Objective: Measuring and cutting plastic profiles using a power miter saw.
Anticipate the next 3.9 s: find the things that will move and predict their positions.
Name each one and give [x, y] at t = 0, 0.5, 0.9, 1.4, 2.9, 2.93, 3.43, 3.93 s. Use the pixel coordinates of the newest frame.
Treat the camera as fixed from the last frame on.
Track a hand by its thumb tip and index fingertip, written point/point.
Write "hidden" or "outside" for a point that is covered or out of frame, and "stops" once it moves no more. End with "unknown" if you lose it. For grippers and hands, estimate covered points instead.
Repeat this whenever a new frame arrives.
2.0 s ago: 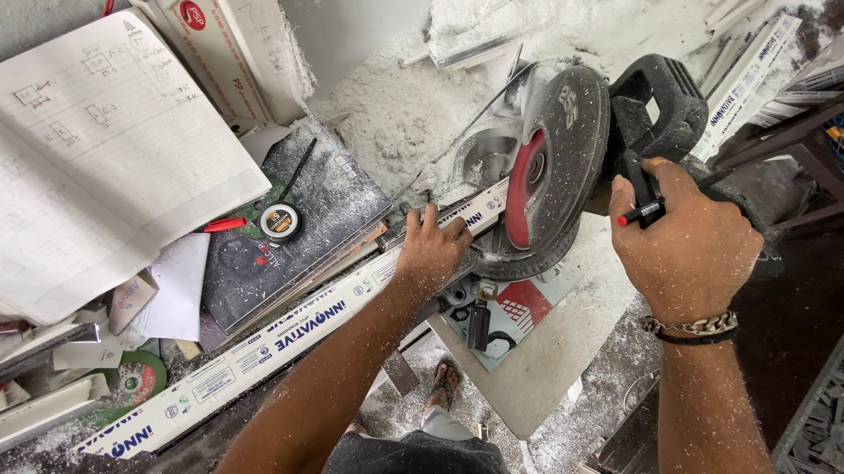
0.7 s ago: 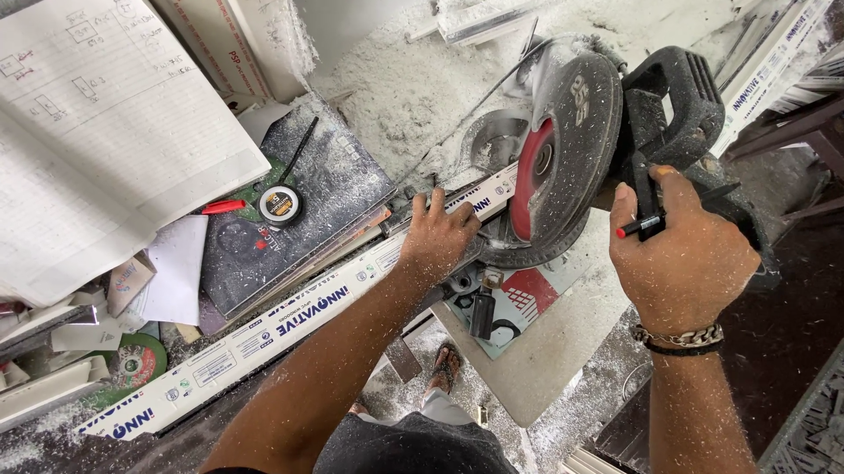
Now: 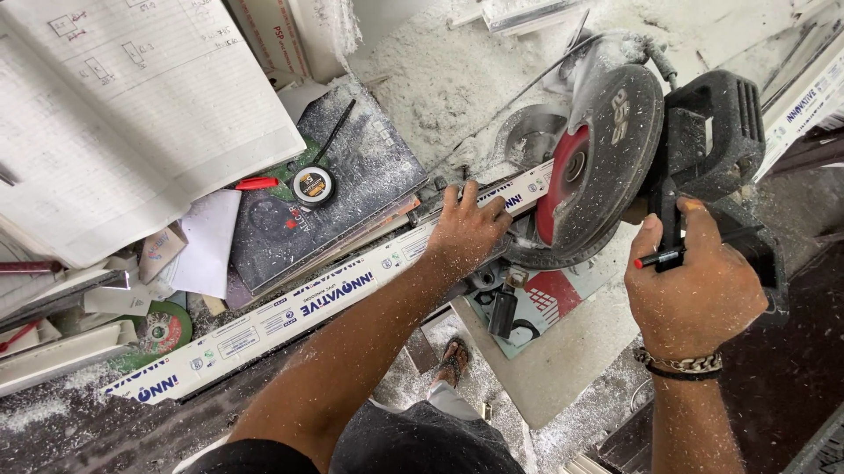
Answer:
miter saw head with red blade guard: [626, 155] [624, 159] [690, 109] [667, 139] [634, 142] [638, 139] [629, 144] [627, 148]
black marker with red end: [658, 259] [644, 271] [827, 114] [733, 210] [692, 242] [702, 234] [680, 242] [667, 253]
right hand: [656, 221]/[686, 210] [653, 234]/[677, 222] [808, 92]/[834, 92] [735, 172]/[752, 168] [696, 214]/[708, 203] [705, 211]/[715, 200] [693, 221]/[696, 202] [679, 217]/[688, 207]

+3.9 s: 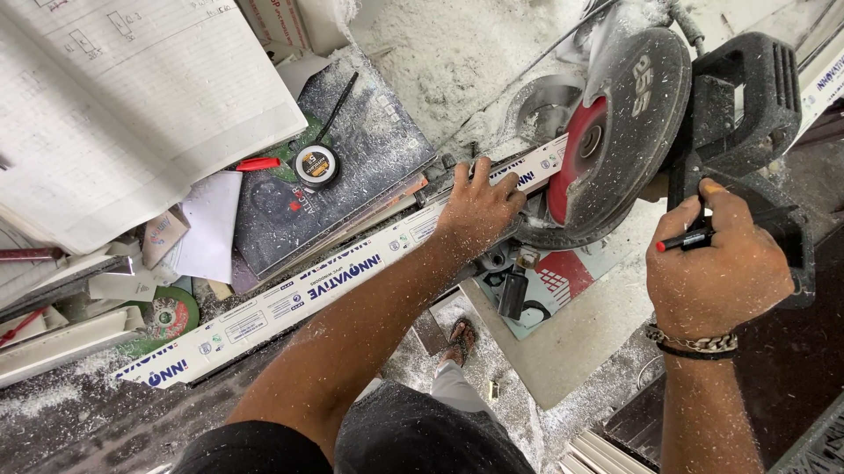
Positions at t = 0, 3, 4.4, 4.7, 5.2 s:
white plastic profile with blue lettering: [348, 270] [268, 297] [58, 425] [44, 448] [39, 454]
miter saw head with red blade guard: [646, 128] hidden [571, 95] stops
round tape measure: [315, 165] [388, 221] [395, 260] [390, 269] [333, 202]
black marker with red end: [684, 240] hidden [399, 260] [399, 264] [334, 191]
left hand: [496, 214]/[515, 196] [81, 445]/outside [131, 426]/[96, 396] [122, 438]/[62, 418] [112, 455]/[18, 407]
right hand: [699, 202]/[709, 192] [391, 218]/[381, 205] [371, 272]/[376, 258] [367, 278]/[372, 266] [297, 214]/[316, 192]

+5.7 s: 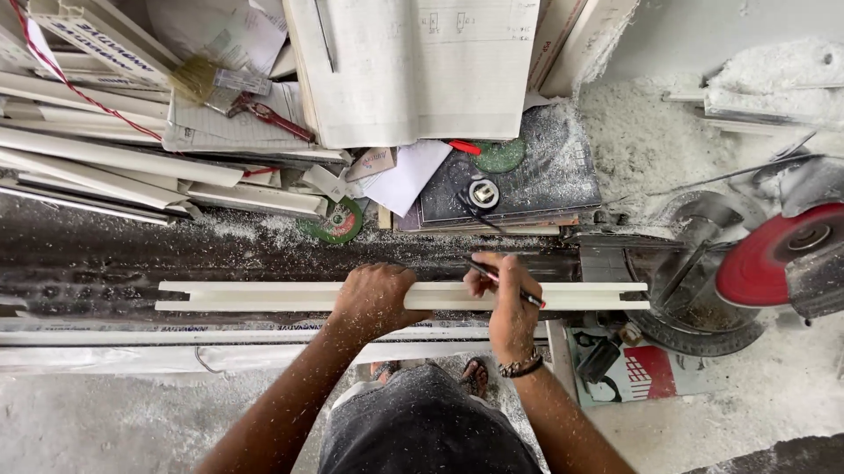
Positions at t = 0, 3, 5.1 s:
white plastic profile with blue lettering: [404, 296] outside hidden
black marker with red end: [505, 283] outside outside
left hand: [427, 318]/[407, 289] outside outside/[418, 465]
right hand: [509, 264]/[481, 257] outside outside

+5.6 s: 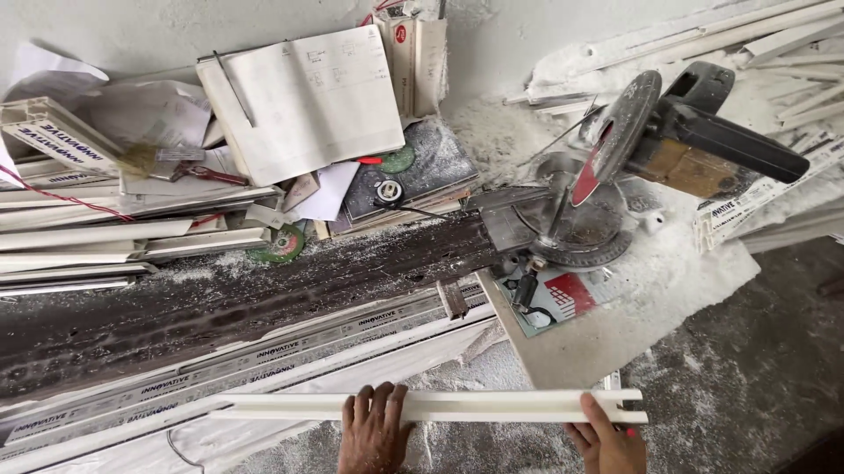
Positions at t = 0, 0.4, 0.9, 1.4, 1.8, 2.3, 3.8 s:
white plastic profile with blue lettering: [429, 406] [385, 340] [381, 248] [425, 228] [426, 230] [413, 233] [388, 242]
miter saw head with red blade guard: [646, 132] [646, 132] [650, 142] [640, 166] [637, 168] [637, 171] [636, 161]
black marker with red end: [625, 424] [675, 321] [768, 130] [695, 141] [685, 154] [677, 166] [674, 172]
left hand: [415, 436]/[401, 382] [382, 355]/[400, 315] [457, 253]/[487, 232] [517, 220]/[519, 215] [526, 219]/[534, 211] stops
right hand: [585, 399]/[590, 396] [676, 303]/[650, 307] [763, 95]/[763, 97] [670, 122]/[702, 119] [662, 133]/[689, 133] [657, 145]/[684, 142] [657, 152]/[681, 151]

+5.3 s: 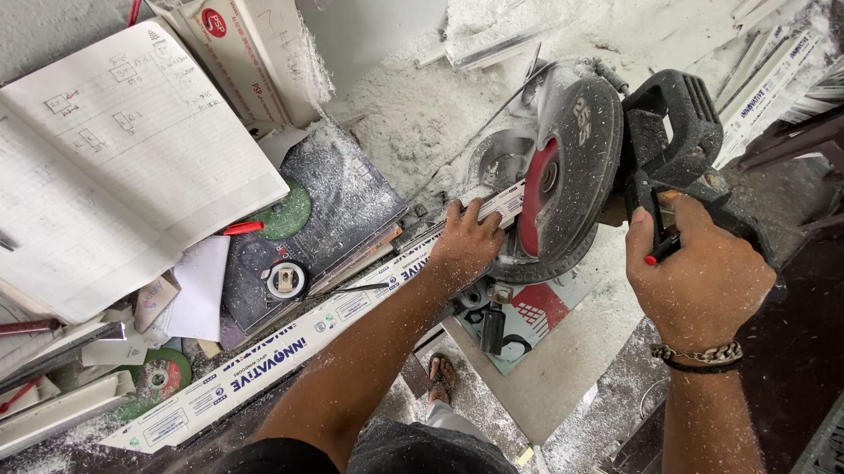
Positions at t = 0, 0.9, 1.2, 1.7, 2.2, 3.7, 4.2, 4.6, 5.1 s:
white plastic profile with blue lettering: [316, 329] [323, 323] [326, 322] [314, 315] [302, 370] [199, 430] [171, 443] [144, 455] [101, 473]
miter saw head with red blade guard: [600, 165] [584, 171] [577, 175] [592, 140] [537, 149] stops
round tape measure: [285, 279] [285, 279] [285, 279] [285, 279] [256, 291] [353, 302] [356, 309] [359, 317] [364, 332]
black marker with red end: [665, 249] [638, 277] [623, 283] [692, 194] [261, 282] hidden hidden hidden [349, 339]
left hand: [485, 249]/[493, 235] [485, 245]/[495, 228] [483, 245]/[492, 228] [449, 257]/[465, 230] [348, 364]/[350, 322] outside outside outside [160, 461]/[159, 417]
right hand: [644, 211]/[676, 198] [630, 244]/[649, 230] [615, 247]/[631, 231] [667, 159]/[687, 155] [235, 325]/[231, 282] [342, 314]/[328, 309] unknown

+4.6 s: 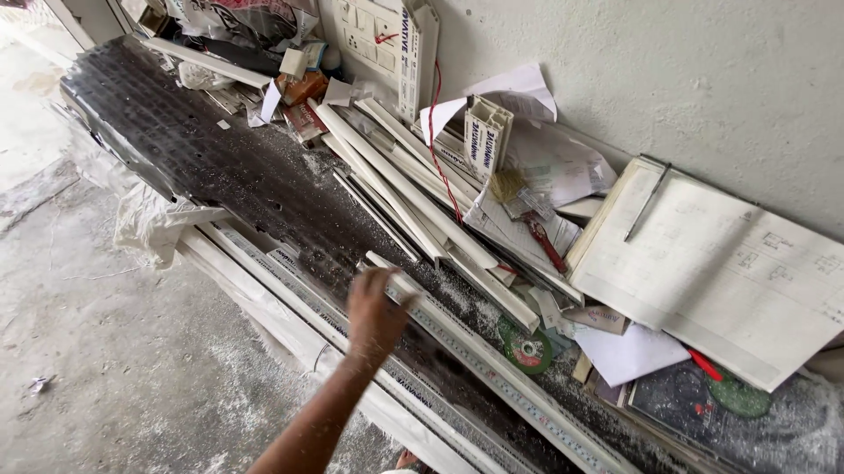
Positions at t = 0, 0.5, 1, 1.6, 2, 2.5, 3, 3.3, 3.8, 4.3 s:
white plastic profile with blue lettering: [481, 350] [482, 337] [487, 342] [485, 341] [483, 341] [509, 368] [518, 401] [562, 449] stops
round tape measure: outside outside outside outside outside outside [716, 374] stops
left hand: [423, 305]/[412, 278] [492, 370]/[523, 357] [489, 377]/[513, 350] [488, 379]/[510, 352] [485, 377]/[511, 351] [510, 398]/[530, 355] [510, 426]/[526, 386] outside/[573, 435] stops

